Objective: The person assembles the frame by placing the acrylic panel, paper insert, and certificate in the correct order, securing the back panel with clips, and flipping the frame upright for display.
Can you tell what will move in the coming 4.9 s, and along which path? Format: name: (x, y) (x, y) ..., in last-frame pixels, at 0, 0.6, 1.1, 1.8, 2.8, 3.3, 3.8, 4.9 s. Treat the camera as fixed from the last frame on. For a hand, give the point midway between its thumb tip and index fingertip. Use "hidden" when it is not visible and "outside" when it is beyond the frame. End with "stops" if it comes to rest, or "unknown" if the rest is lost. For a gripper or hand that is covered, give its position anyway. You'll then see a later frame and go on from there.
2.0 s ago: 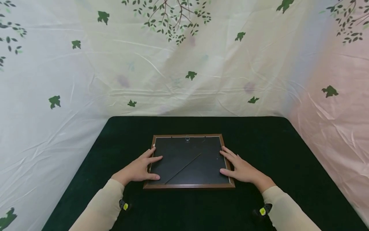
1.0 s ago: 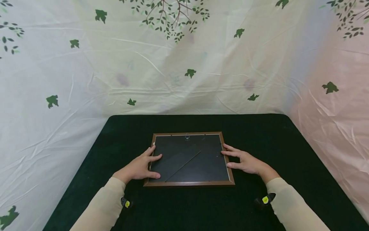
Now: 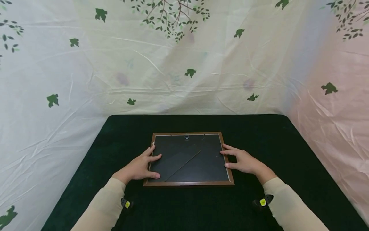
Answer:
right hand: (223, 159) (223, 160) (211, 175) (208, 174) (205, 169) (208, 169) (208, 167) (190, 143)

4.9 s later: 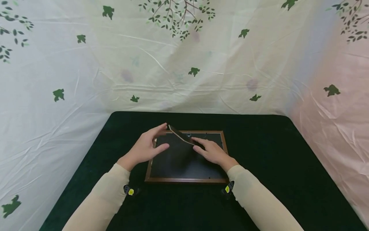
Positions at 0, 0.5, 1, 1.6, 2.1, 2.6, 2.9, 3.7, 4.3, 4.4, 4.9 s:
left hand: (169, 135) (160, 164) (169, 169) (170, 168) (166, 166) (151, 171) (152, 172) (153, 163) stops

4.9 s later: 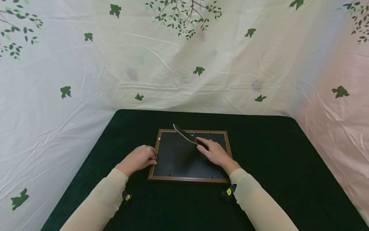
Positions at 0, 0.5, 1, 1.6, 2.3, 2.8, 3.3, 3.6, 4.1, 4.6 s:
left hand: (157, 163) (157, 163) (156, 161) (160, 149) (164, 164) (165, 161) (171, 140) (175, 143) (175, 146) unknown

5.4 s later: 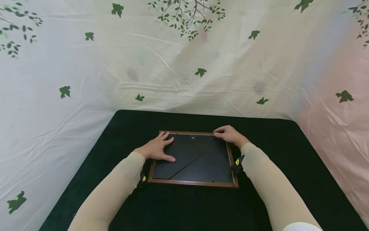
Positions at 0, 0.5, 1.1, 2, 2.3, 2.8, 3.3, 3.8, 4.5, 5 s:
right hand: (214, 133) (212, 133) (212, 134) (211, 134) (212, 134) (211, 135) (212, 135) (211, 134) (223, 151) (224, 153)

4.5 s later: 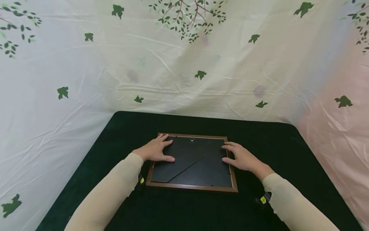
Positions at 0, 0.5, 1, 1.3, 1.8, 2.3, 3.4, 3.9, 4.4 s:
left hand: (174, 150) (176, 140) (178, 142) unknown

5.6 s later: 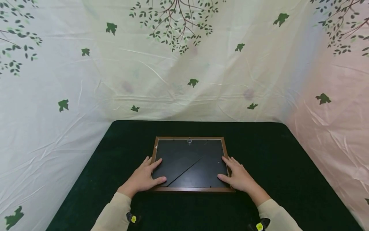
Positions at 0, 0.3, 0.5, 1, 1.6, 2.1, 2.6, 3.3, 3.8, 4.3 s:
wooden picture frame with black back and kickstand: (190, 164) (192, 158) (193, 154) (198, 145) (200, 138) (201, 138) (201, 138) (201, 127) stops
left hand: (165, 168) (165, 161) (166, 158) (171, 152) (175, 147) (175, 146) (175, 122) (176, 112) stops
right hand: (221, 165) (223, 160) (225, 157) (230, 147) (231, 140) (231, 142) (231, 143) (232, 131) (231, 132) (233, 125)

